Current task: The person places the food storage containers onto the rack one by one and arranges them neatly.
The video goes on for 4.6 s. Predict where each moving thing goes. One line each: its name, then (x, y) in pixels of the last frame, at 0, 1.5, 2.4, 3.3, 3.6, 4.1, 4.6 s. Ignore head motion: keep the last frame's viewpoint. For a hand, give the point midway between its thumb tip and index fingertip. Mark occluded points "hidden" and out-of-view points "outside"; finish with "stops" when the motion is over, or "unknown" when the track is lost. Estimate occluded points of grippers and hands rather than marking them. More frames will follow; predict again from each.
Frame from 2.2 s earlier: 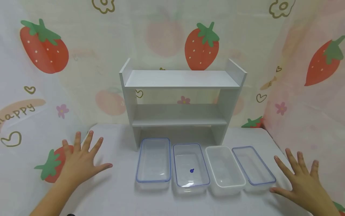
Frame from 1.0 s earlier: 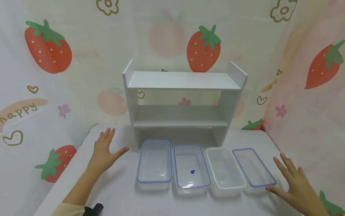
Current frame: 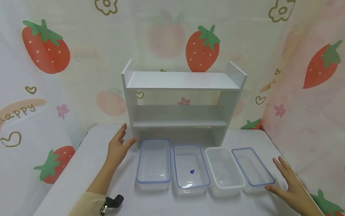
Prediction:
clear food container with blue-rimmed lid: (252, 170) (252, 170) (252, 170) (255, 166) (258, 161) (259, 153) (255, 145)
right hand: (261, 167) (256, 174) (252, 173) (257, 169) (261, 164) (264, 157) (260, 152)

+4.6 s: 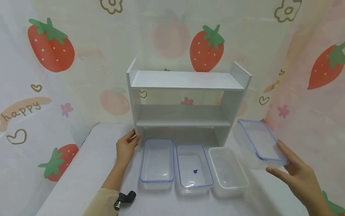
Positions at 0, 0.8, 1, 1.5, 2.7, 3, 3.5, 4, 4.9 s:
clear food container with blue-rimmed lid: (259, 146) (244, 132) (242, 129) (234, 121) (211, 96) (203, 88) (193, 79) (186, 74) (173, 69)
right hand: (264, 152) (251, 139) (248, 137) (240, 127) (218, 101) (210, 92) (198, 82) (189, 77) (174, 71)

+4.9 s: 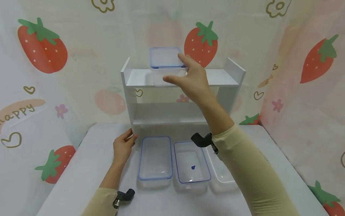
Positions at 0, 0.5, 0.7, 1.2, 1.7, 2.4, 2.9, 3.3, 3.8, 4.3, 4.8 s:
clear food container with blue-rimmed lid: (167, 67) (159, 67) (156, 67) (152, 68) (150, 69) stops
right hand: (169, 69) (162, 68) (160, 68) (155, 69) (153, 70) (152, 70) (155, 71) (158, 77) (164, 87) (178, 103) (191, 122)

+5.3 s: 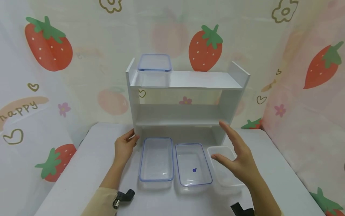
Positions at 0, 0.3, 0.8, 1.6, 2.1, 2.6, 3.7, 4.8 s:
clear food container with white lid: (226, 170) (226, 170) (226, 170) (226, 170) (226, 170) (226, 170) (228, 169) (232, 165)
right hand: (213, 139) (222, 147) (229, 156) (231, 168) (229, 172) (227, 173) (226, 172) (231, 168)

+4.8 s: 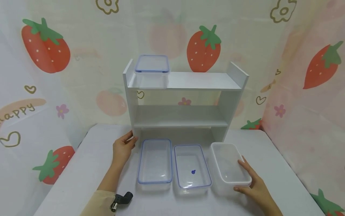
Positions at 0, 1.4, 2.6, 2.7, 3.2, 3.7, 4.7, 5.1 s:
clear food container with white lid: (230, 168) (233, 160) (236, 151) (237, 150) (238, 145) (239, 140) (242, 126) (243, 119)
right hand: (230, 169) (234, 163) (238, 154) (238, 153) (240, 149) (243, 145) (247, 131) (248, 124)

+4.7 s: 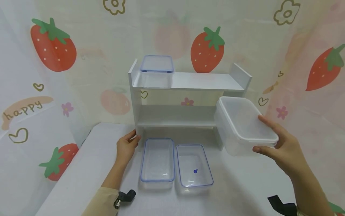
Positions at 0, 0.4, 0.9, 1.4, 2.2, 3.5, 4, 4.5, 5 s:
clear food container with white lid: (245, 126) (246, 119) (245, 109) (242, 97) (232, 82) (224, 74) (220, 71) stops
right hand: (250, 131) (250, 124) (249, 112) (246, 101) (236, 83) (225, 74) (222, 72) (219, 70) (219, 70)

